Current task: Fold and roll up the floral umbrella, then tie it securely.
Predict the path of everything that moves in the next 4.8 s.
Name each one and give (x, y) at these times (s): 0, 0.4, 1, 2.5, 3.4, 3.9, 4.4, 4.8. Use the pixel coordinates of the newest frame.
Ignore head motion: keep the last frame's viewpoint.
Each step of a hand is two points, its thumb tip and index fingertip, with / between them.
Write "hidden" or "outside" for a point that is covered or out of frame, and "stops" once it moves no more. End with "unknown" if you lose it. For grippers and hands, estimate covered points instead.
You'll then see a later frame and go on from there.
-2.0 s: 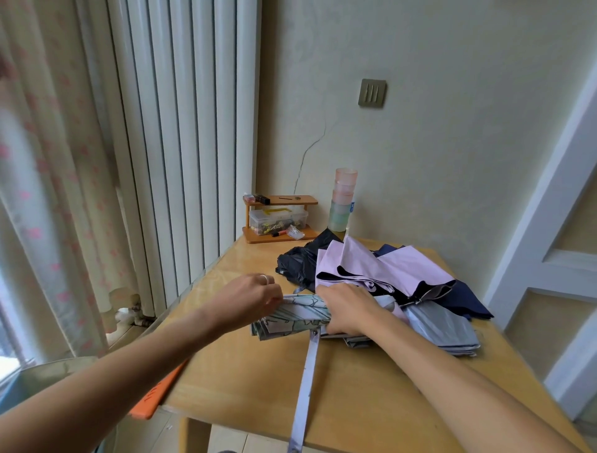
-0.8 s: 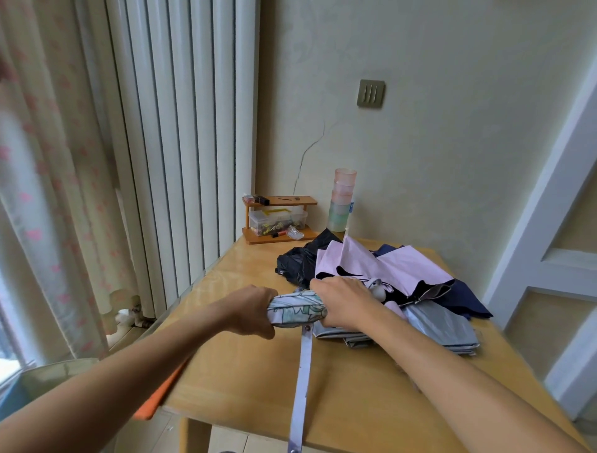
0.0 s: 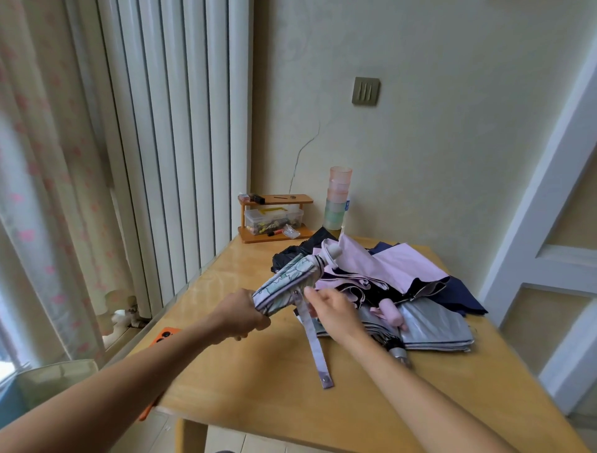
floral umbrella: (289, 283) (286, 280) (299, 292) (291, 292) (281, 306) (285, 294) (291, 293) (294, 296)
left hand: (261, 324)/(260, 317) (266, 331)/(260, 325) (285, 354)/(290, 341) (290, 324)/(294, 321) (292, 329)/(286, 328) (291, 319)/(296, 315) (308, 299)/(311, 314) (310, 295)/(313, 315)
right hand: (304, 290)/(311, 305) (305, 290)/(306, 310) (298, 290)/(283, 288) (297, 297)/(296, 303) (292, 296)/(298, 318) (298, 291)/(302, 310) (299, 287)/(310, 310) (296, 289)/(302, 297)

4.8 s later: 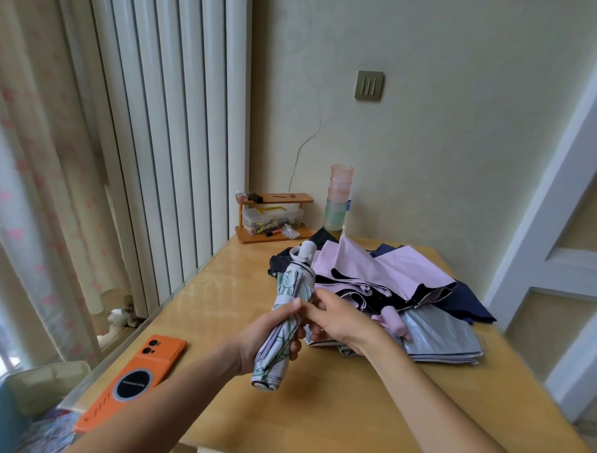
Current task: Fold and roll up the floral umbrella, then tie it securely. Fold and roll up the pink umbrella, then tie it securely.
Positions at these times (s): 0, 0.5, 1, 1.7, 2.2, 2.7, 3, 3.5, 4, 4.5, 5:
floral umbrella: (288, 306) (303, 319) (408, 362) (523, 440) (528, 439) (520, 412) (513, 381) stops
pink umbrella: (375, 274) (375, 274) (375, 274) (375, 274) (375, 274) (375, 274) (375, 274) (365, 274) (352, 267) (281, 266) (287, 292)
left hand: (306, 304)/(310, 325) (317, 331)/(318, 341) (412, 359)/(415, 393) (379, 379)/(391, 386) (327, 354)/(335, 358) (313, 337)/(319, 343) (312, 337)/(318, 343) (315, 307)/(323, 312) (336, 253)/(329, 242) (271, 244)/(256, 255) (289, 272)/(304, 272)
right hand: (291, 296)/(299, 305) (307, 287)/(299, 292) (388, 319)/(392, 320) (504, 378)/(536, 387) (493, 371)/(510, 354) (470, 351)/(484, 333) (410, 299)/(415, 306) (361, 312)/(386, 307) (352, 305)/(375, 292) (286, 313)/(301, 316) (304, 265)/(313, 258)

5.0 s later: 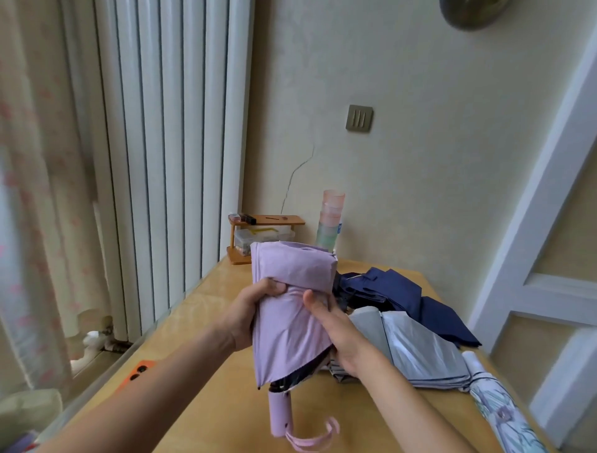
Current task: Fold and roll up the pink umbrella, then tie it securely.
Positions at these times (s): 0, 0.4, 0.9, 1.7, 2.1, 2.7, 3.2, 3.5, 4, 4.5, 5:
pink umbrella: (289, 318) (296, 327) (265, 317) (273, 309) (279, 304) (280, 298) (276, 298) (275, 315) (275, 320) stops
left hand: (289, 297)/(301, 297) (278, 302)/(279, 282) (236, 310)/(241, 286) (245, 311)/(238, 312) (251, 302)/(240, 306) (251, 303)/(254, 291) (255, 316)/(246, 318) (207, 335)/(245, 335) (254, 351)/(252, 324) (204, 339)/(218, 338) (216, 355)/(231, 363)
right hand: (303, 290)/(308, 283) (287, 304)/(286, 308) (255, 313)/(258, 297) (286, 312)/(285, 293) (302, 313)/(317, 294) (295, 322)/(314, 289) (291, 292)/(290, 305) (285, 335)/(290, 352) (277, 353)/(281, 336) (220, 384)/(238, 362) (256, 350)/(251, 353)

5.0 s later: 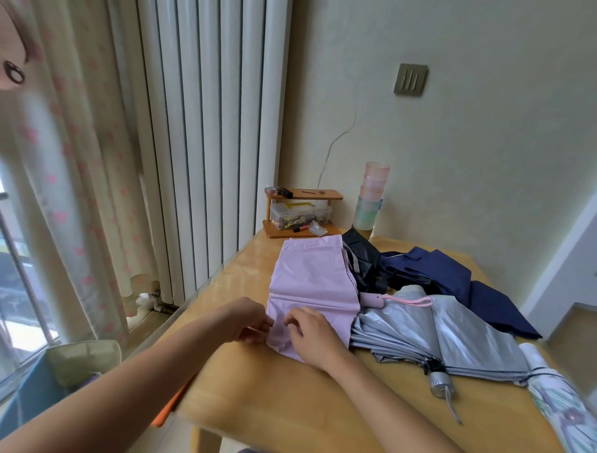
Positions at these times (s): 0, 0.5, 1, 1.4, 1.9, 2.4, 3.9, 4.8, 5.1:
left hand: (255, 325)/(270, 333) (259, 344)/(255, 345) (274, 340)/(276, 340) (267, 338)/(268, 347) (262, 346)/(261, 354) (285, 335)/(290, 313) (307, 353)/(296, 312) (256, 296)/(273, 318) (273, 319)/(274, 329)
right hand: (294, 323)/(288, 325) (302, 330)/(299, 329) (311, 356)/(315, 355) (324, 367)/(318, 363) (338, 377)/(328, 378) (330, 349)/(328, 348) (336, 275)/(316, 248) (319, 324)/(317, 321) (321, 356)/(316, 356)

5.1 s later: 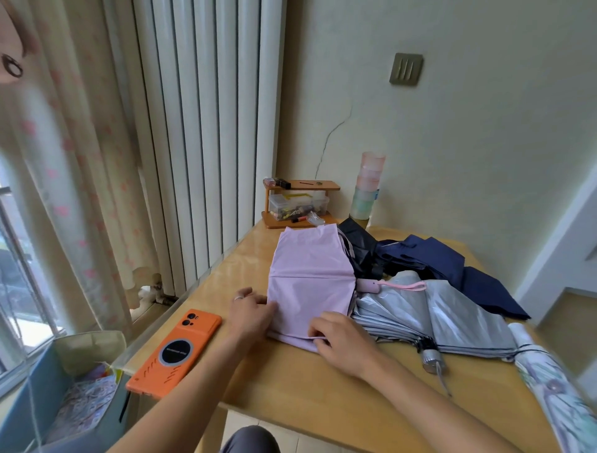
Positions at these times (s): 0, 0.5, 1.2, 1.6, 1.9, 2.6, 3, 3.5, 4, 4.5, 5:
left hand: (273, 303)/(275, 314) (285, 305)/(291, 282) (303, 320)/(292, 288) (302, 319)/(292, 287) (303, 319)/(291, 287) (299, 312)/(293, 290) (259, 278)/(273, 303) (272, 306)/(266, 314) (278, 300)/(280, 285) (291, 304)/(291, 277) (300, 311)/(287, 281)
right hand: (319, 337)/(314, 337) (309, 304)/(304, 292) (317, 313)/(331, 290) (343, 261)/(339, 270) (331, 247)/(334, 240) (317, 257)/(321, 257) (325, 331)/(329, 327) (301, 332)/(315, 334) (336, 383)/(303, 388) (297, 297)/(294, 298) (307, 303)/(321, 280)

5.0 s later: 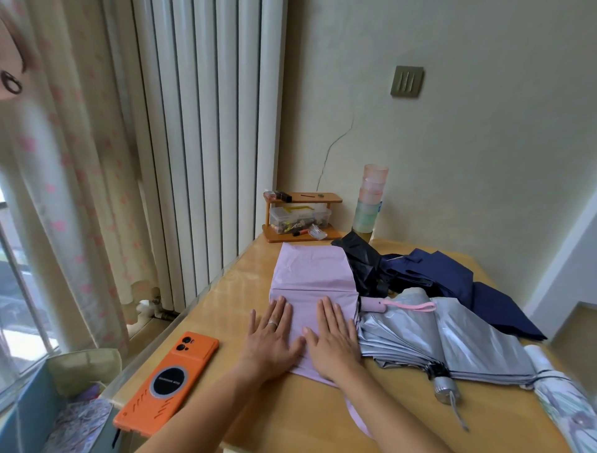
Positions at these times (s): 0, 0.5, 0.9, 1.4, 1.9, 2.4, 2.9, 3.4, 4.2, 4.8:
left hand: (302, 334)/(288, 299) (302, 336)/(287, 300) (302, 336)/(287, 300) (302, 337)/(287, 301) (272, 303)/(286, 312) (265, 309)/(268, 309) (267, 312)/(273, 317) (265, 318)/(277, 316) (271, 317)/(278, 330) (274, 339)/(273, 318)
right hand: (309, 324)/(324, 298) (314, 322)/(321, 294) (334, 265)/(348, 255) (327, 269)/(330, 261) (330, 352)/(337, 359) (338, 327)/(339, 333) (341, 334)/(356, 357) (345, 336)/(355, 360) (349, 336)/(360, 358) (348, 358)/(351, 343)

